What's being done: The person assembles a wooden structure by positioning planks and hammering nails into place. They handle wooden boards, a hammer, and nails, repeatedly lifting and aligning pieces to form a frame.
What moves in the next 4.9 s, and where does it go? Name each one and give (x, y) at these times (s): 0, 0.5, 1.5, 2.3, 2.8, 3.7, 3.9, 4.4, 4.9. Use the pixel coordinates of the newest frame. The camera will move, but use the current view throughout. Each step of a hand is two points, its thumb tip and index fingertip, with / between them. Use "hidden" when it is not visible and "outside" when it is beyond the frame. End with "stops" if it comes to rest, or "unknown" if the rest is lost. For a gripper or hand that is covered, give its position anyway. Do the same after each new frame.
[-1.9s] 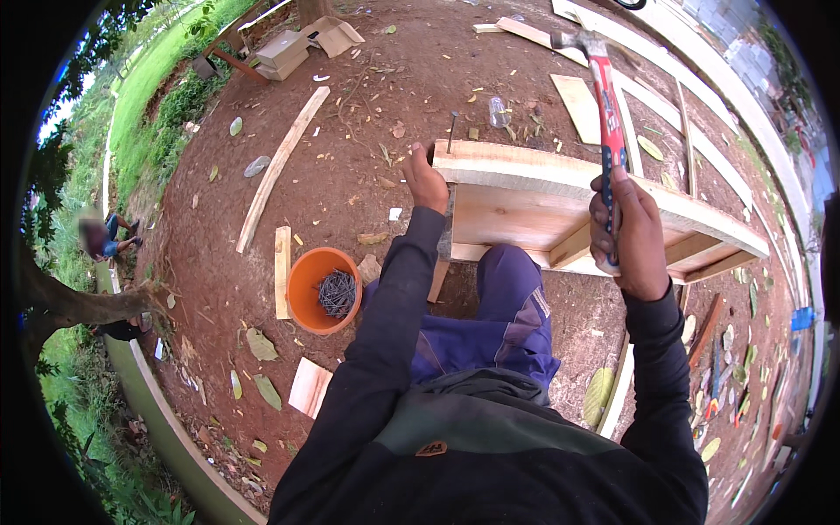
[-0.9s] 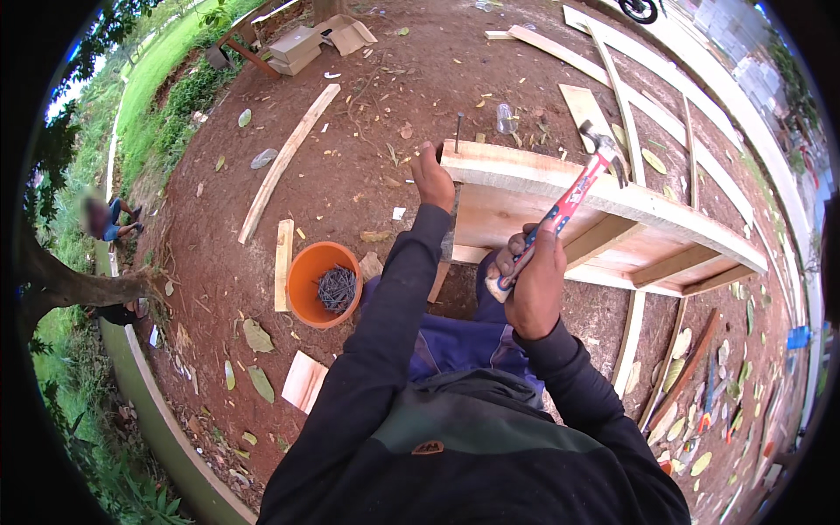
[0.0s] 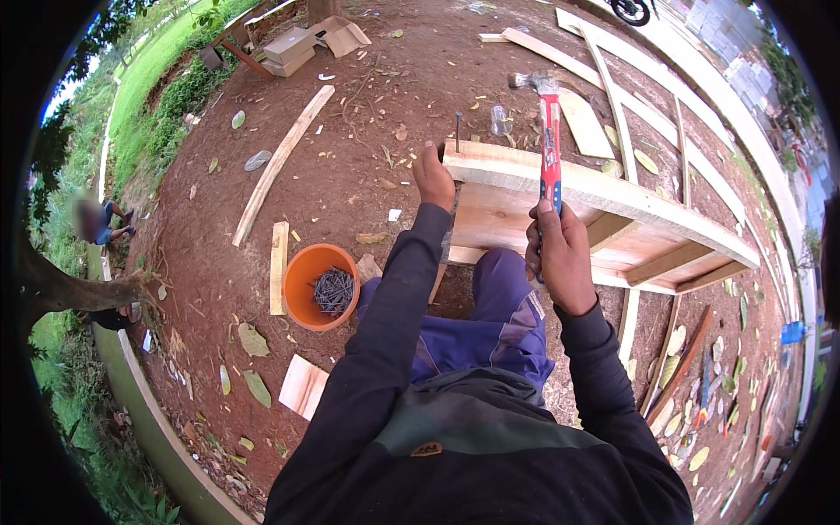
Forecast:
hammer with red and blue handle: (551, 160) (574, 39) (633, 57) (592, 83) (532, 131) (578, 126) (647, 61) (728, 48) (745, 63)
wooden frame with plywood panel: (591, 220) (580, 220) (582, 218) (586, 219) (583, 220) (583, 220) (577, 219) (579, 217) (575, 211)
left hand: (424, 141)/(443, 155) (419, 141)/(440, 147) (418, 141)/(441, 143) (426, 140)/(450, 147) (426, 140)/(450, 142) (422, 140)/(444, 139) (412, 136)/(436, 136) (421, 136)/(447, 137) (410, 141)/(432, 136)
right hand: (540, 203)/(531, 222) (607, 89)/(617, 121) (641, 104)/(643, 133) (597, 134)/(612, 146) (586, 141)/(599, 153) (589, 164)/(599, 169) (651, 104)/(644, 123) (701, 96)/(686, 120) (724, 90)/(700, 106)

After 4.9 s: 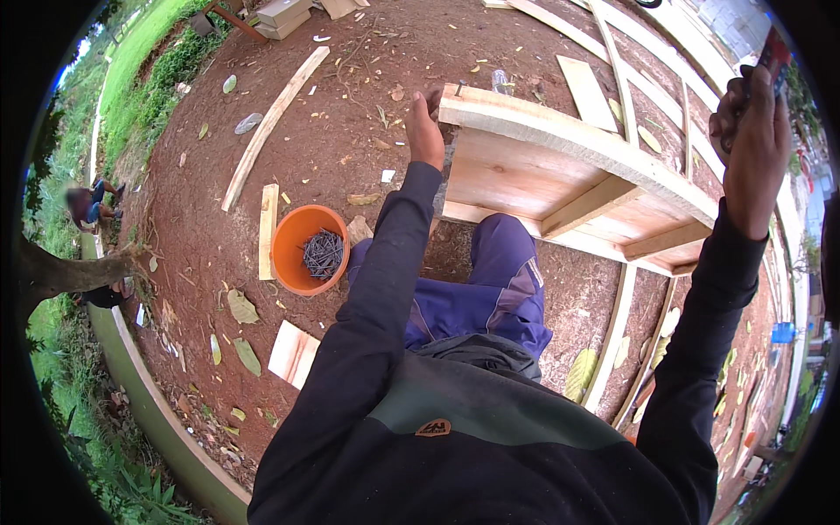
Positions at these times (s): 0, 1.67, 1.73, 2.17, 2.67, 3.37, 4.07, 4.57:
hammer with red and blue handle: hidden hidden hidden hidden (694, 28) hidden (526, 135) (588, 277)
wooden frame with plywood panel: (584, 181) (596, 186) (601, 186) (593, 184) (590, 182) (590, 180) (598, 183) (592, 186)
left hand: (416, 95)/(438, 93) (469, 149)/(452, 123) (472, 147)/(456, 121) (461, 149)/(445, 125) (466, 149)/(449, 123) (466, 147)/(450, 122) (469, 144)/(451, 119) (469, 177)/(427, 147)

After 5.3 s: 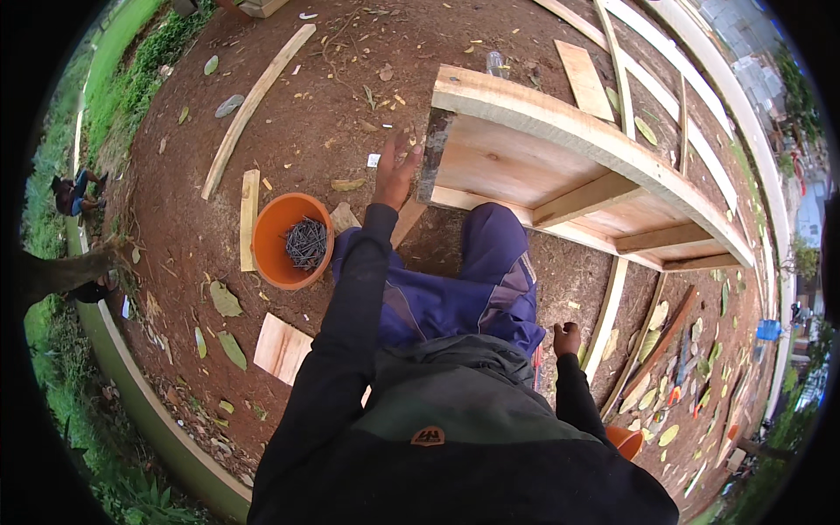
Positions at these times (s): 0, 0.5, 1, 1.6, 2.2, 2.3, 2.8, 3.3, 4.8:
wooden frame with plywood panel: (588, 181) (616, 200) (638, 212) (666, 206) (646, 210) (644, 213) (642, 210) (683, 198) (517, 62)
left hand: (419, 149)/(398, 133) (374, 89)/(372, 82) (414, 83)/(413, 64) outside (707, 16)/(662, 5) (674, 14)/(632, 10) (678, 80)/(629, 25) (308, 33)/outside (412, 125)/(441, 129)
right hand: (554, 325)/(564, 326) (530, 327)/(538, 328) (539, 308)/(546, 308) (555, 266)/(541, 265) (591, 273)/(575, 241) (588, 277)/(573, 246) (585, 280)/(568, 252) (613, 265)/(599, 238) (657, 105)/(695, 68)

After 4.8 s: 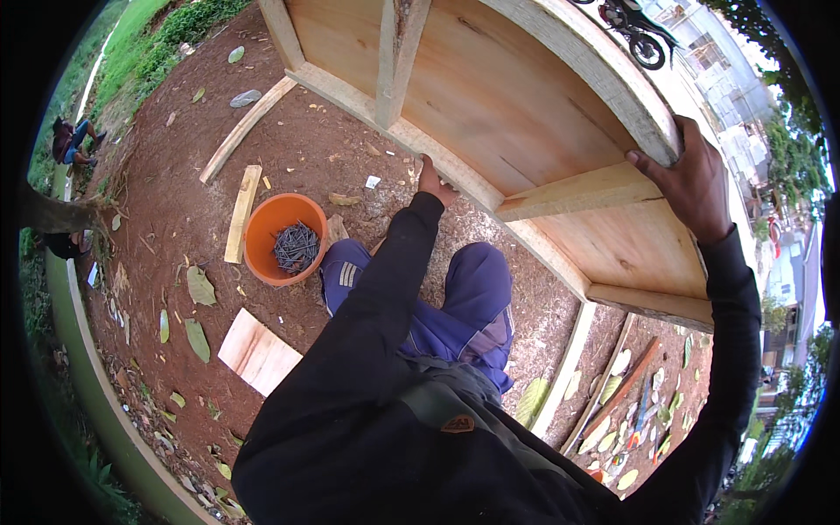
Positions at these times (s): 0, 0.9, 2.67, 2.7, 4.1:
wooden frame with plywood panel: (518, 112) (414, 159) (396, 160) (401, 160) (451, 186)
short yellowish wooden plank: (243, 213) (243, 213) (217, 230) (220, 228) (452, 294)
left hand: (414, 153)/(437, 162) (402, 203)/(414, 208) (194, 277)/(198, 280) (195, 281)/(199, 282) (429, 318)/(422, 307)
right hand: (633, 153)/(667, 126) (539, 212)/(570, 166) (509, 185)/(534, 159) stops

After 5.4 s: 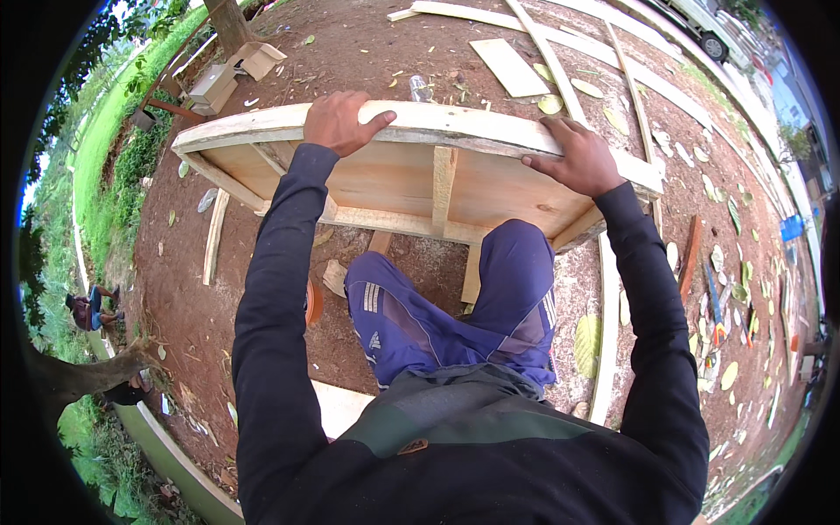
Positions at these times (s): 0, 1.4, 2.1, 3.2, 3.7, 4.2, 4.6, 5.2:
wooden frame with plywood panel: (400, 177) (319, 193) (308, 191) (307, 197) (321, 197) (308, 198) (298, 197) (344, 186)
long steel nail: hidden hidden hidden hidden hidden (292, 297) (285, 296) (378, 135)
left hand: (391, 115)/(362, 105) (259, 139)/(254, 136) (258, 132)/(254, 132) (290, 315)/(289, 314) (310, 300)/(313, 295) (294, 293)/(294, 290) (287, 293)/(286, 282) (372, 132)/(373, 123)
right hand: (530, 164)/(548, 122) (490, 193)/(526, 145) (477, 169)/(516, 133) (486, 174)/(509, 132) (496, 181)/(519, 139) (492, 182)/(517, 142) (480, 185)/(511, 140) (515, 142)/(525, 134)

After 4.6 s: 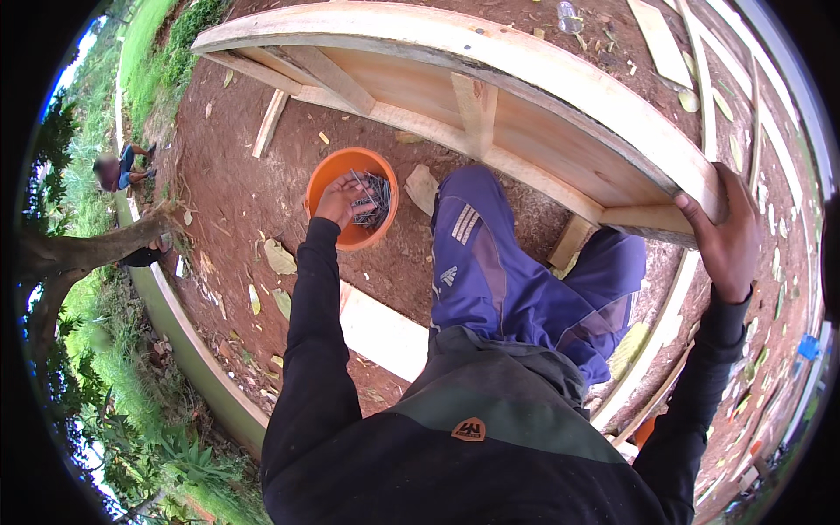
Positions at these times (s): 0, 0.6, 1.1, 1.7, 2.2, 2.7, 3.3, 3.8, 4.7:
wooden frame with plywood panel: (433, 89) (536, 113) (556, 124) (414, 97) (423, 96) (448, 93) (512, 86) (504, 79) (537, 103)
long steel nail: (354, 190) (638, 90) (654, 55) (625, 37) (571, 17) outside (726, 129) (710, 128) (704, 131)
left hand: (359, 188)/(360, 175) (639, 83)/(635, 68) (663, 49)/(652, 42) (635, 76)/(622, 56) (588, 36)/(569, 21) (587, 18)/(568, 14) (736, 132)/(733, 127) (722, 126)/(713, 128) (715, 138)/(709, 126)
right hand: (677, 195)/(715, 164) (721, 171)/(722, 162) (726, 197)/(719, 190) (728, 197)/(718, 183) (709, 165)/(701, 156) (708, 151)/(701, 148) (724, 172)/(699, 151) (660, 194)/(669, 158) (641, 197)/(657, 172)

